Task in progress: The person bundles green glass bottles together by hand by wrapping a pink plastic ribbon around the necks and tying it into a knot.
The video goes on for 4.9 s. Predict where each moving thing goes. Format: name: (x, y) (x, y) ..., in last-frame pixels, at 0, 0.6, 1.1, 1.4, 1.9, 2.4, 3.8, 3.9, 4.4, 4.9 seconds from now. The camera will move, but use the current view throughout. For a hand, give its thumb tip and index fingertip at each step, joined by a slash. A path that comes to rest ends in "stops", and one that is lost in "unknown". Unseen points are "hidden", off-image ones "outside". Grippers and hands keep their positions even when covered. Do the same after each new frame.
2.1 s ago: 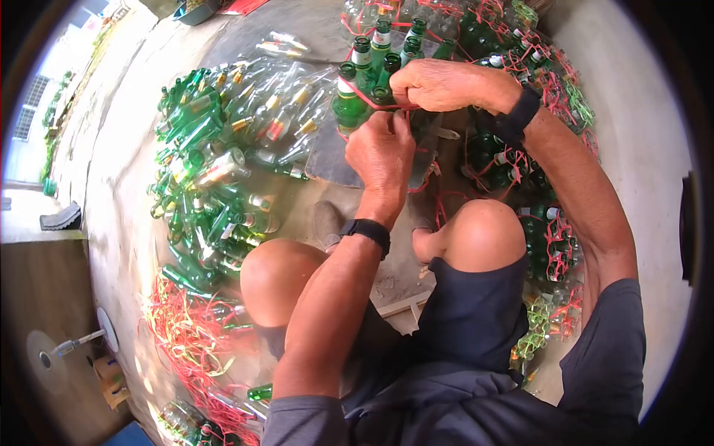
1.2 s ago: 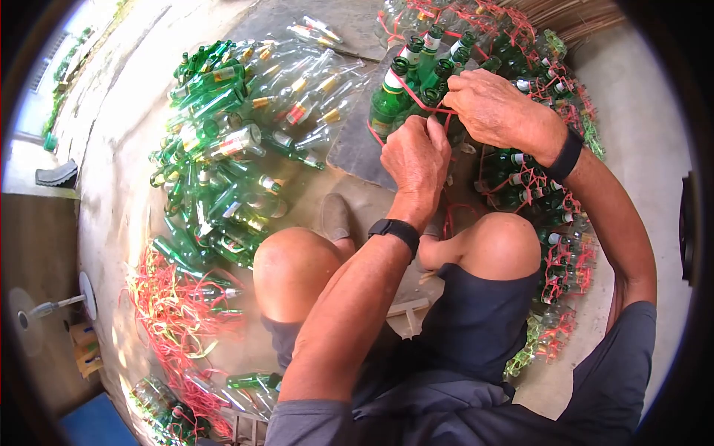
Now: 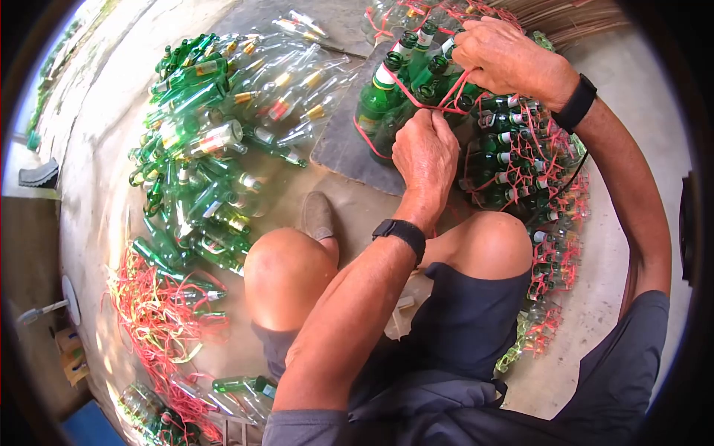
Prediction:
bundle of green glass bottles: (413, 91) (413, 91) (413, 91) (413, 91) (411, 92) (411, 95) (416, 90) (417, 91) (431, 96) (432, 98)
pink plastic ribbon: (438, 107) (443, 108) (440, 108) (442, 108) (438, 109) (437, 110) (427, 106) (430, 106) (448, 90) (433, 89)
left hand: (435, 111)/(433, 127) (440, 111)/(442, 121) (440, 112)/(442, 121) (440, 113)/(441, 122) (434, 120)/(436, 133) (435, 122)/(439, 134) (425, 120)/(419, 136) (426, 119)/(418, 133) (435, 85)/(429, 89) (412, 70)/(407, 70)
right hand: (470, 67)/(480, 61) (457, 52)/(471, 44) (437, 43)/(441, 44) (431, 47)/(435, 49) (437, 53)/(437, 60) (438, 58)/(432, 64) (443, 98)/(434, 55) stops

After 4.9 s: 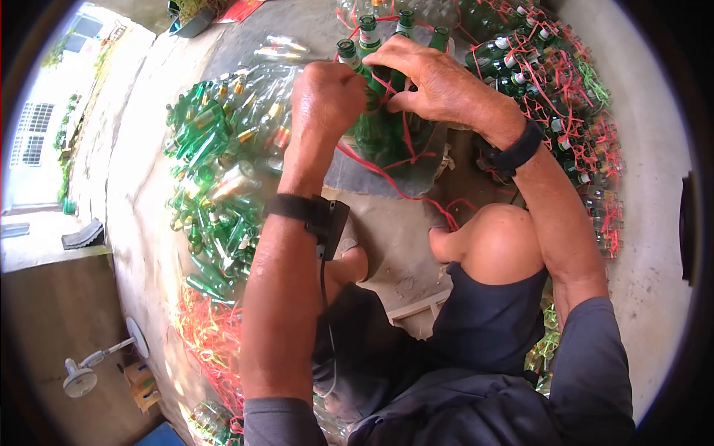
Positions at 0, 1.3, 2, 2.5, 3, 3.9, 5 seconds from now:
bundle of green glass bottles: (390, 98) (377, 104) (376, 105) (375, 102) (370, 104) stops
pink plastic ribbon: (386, 89) (374, 115) (372, 115) (373, 114) (364, 112) (371, 106) (372, 93)
left hand: (355, 80)/(353, 80) (354, 110)/(350, 109) (359, 113)/(358, 114) (360, 114)/(357, 115) (355, 115)/(358, 112) (361, 104)/(362, 112) (357, 103)/(370, 108)
right hand: (393, 100)/(368, 59) (397, 104)/(367, 62) (397, 101)/(368, 64) (390, 97)/(369, 62) (375, 89)/(357, 91) (382, 82)/(363, 96) (397, 55)/(413, 44)

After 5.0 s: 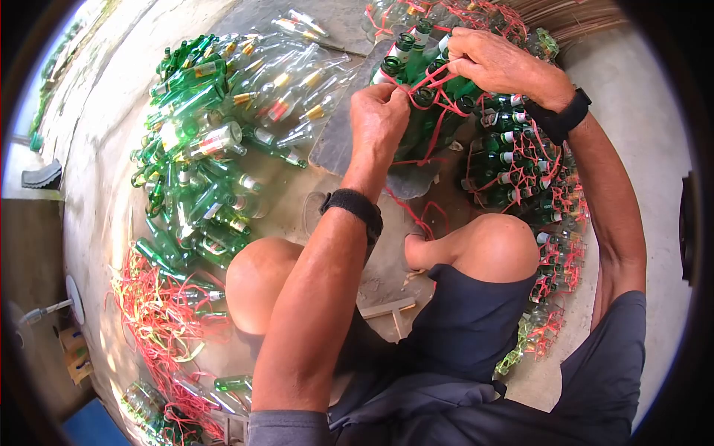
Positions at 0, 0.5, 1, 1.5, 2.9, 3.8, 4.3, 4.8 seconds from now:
pink plastic ribbon: (417, 87) (413, 87) (410, 88) (407, 88) (397, 85) (392, 72) (404, 57) (401, 73)
left hand: (401, 91)/(407, 100) (402, 89)/(406, 100) (395, 84)/(392, 93) (390, 84)/(382, 86) (373, 77)/(369, 76) (372, 68)/(376, 64) (399, 45)/(399, 44) (399, 51)/(394, 48)
right hand: (453, 63)/(469, 59) (445, 54)/(458, 55) (449, 62)/(455, 58) (463, 75)/(466, 79) (413, 107)/(429, 89) (406, 77)/(410, 62) (414, 74)/(418, 56) (413, 76)/(419, 54)

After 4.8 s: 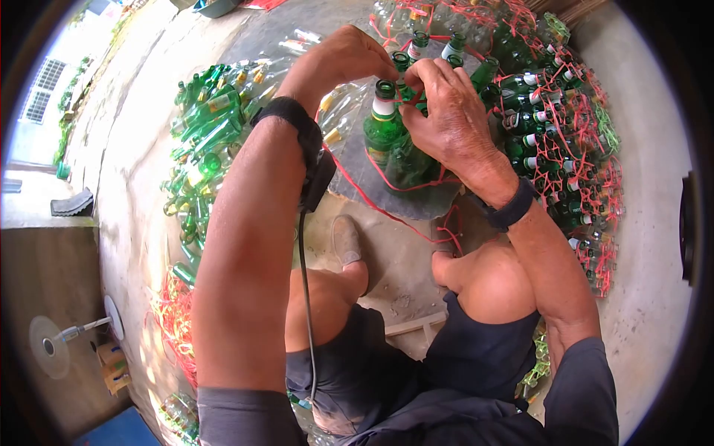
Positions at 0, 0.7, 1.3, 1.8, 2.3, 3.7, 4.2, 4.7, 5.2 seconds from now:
pink plastic ribbon: (402, 98) (407, 106) (410, 108) (417, 117) (414, 138) (437, 153) (432, 154) stops
left hand: (395, 76)/(391, 71) (383, 80)/(378, 81) (380, 79)/(385, 94) (383, 95)/(390, 109) (414, 138)/(422, 142) (449, 156)/(457, 157) (437, 163)/(443, 161) (424, 155)/(425, 173) (420, 156)/(419, 170)
right hand: (413, 102)/(415, 79) (417, 115)/(424, 78) (451, 150)/(464, 134) (456, 140)/(466, 120) (478, 110)/(471, 101) (465, 101)/(462, 87) (456, 122)/(452, 117) (443, 154)/(435, 160) (447, 151)/(446, 151)

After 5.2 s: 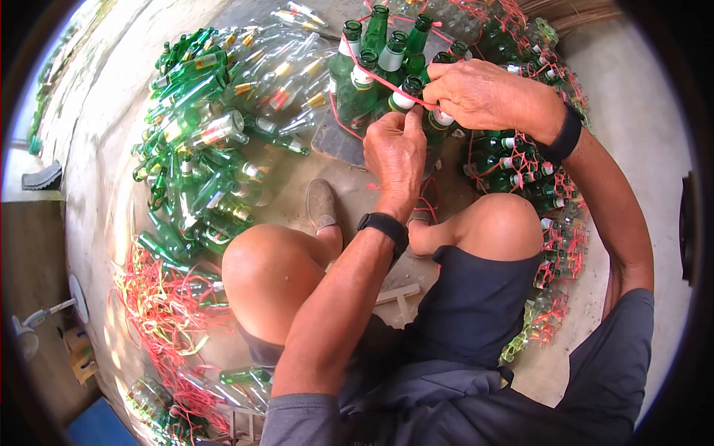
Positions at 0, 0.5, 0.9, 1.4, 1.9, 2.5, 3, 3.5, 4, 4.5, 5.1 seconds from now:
left hand: (416, 108)/(412, 123) (417, 108)/(414, 128) (424, 101)/(423, 120) (427, 101)/(426, 116) (426, 100)/(428, 113) (425, 104)/(429, 111) (427, 106)/(433, 112) (427, 109)/(432, 125) (414, 111)/(417, 132) (413, 110)/(414, 125) (404, 111)/(394, 123)
right hand: (445, 101)/(443, 103) (452, 97)/(454, 93) (460, 75)/(466, 73) (466, 53)/(477, 53) (455, 47)/(458, 46) (448, 44)/(446, 46) (439, 49)/(439, 50) (441, 58)/(434, 59) (449, 48)/(454, 47) (436, 103)/(445, 96) (436, 97)/(444, 92)

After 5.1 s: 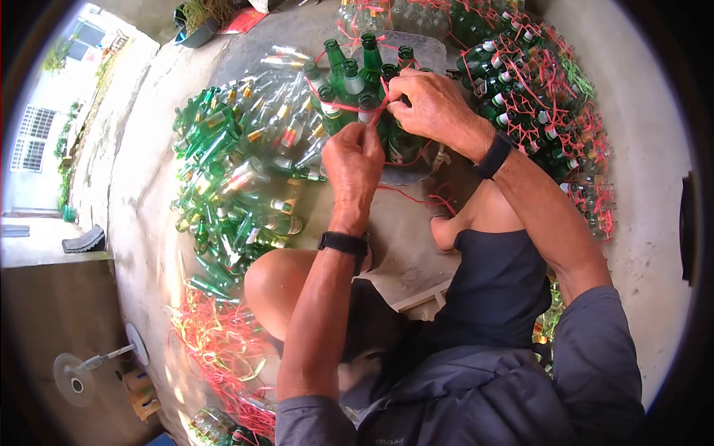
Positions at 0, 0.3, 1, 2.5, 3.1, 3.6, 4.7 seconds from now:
bundle of green glass bottles: (374, 98) (375, 99) (382, 102) (374, 103) (376, 103) (373, 100) (358, 111)
left hand: (369, 126)/(367, 138) (364, 123)/(364, 129) (364, 83)/(357, 82) (363, 111)/(364, 118) (384, 120)/(383, 121) (378, 129)/(382, 126) (371, 124)/(376, 139)
right hand: (394, 104)/(400, 97) (394, 102)/(400, 99) (393, 105)/(395, 106) (408, 104)/(405, 98) (420, 100)/(421, 94) (421, 99)/(419, 86) (385, 112)/(380, 118)

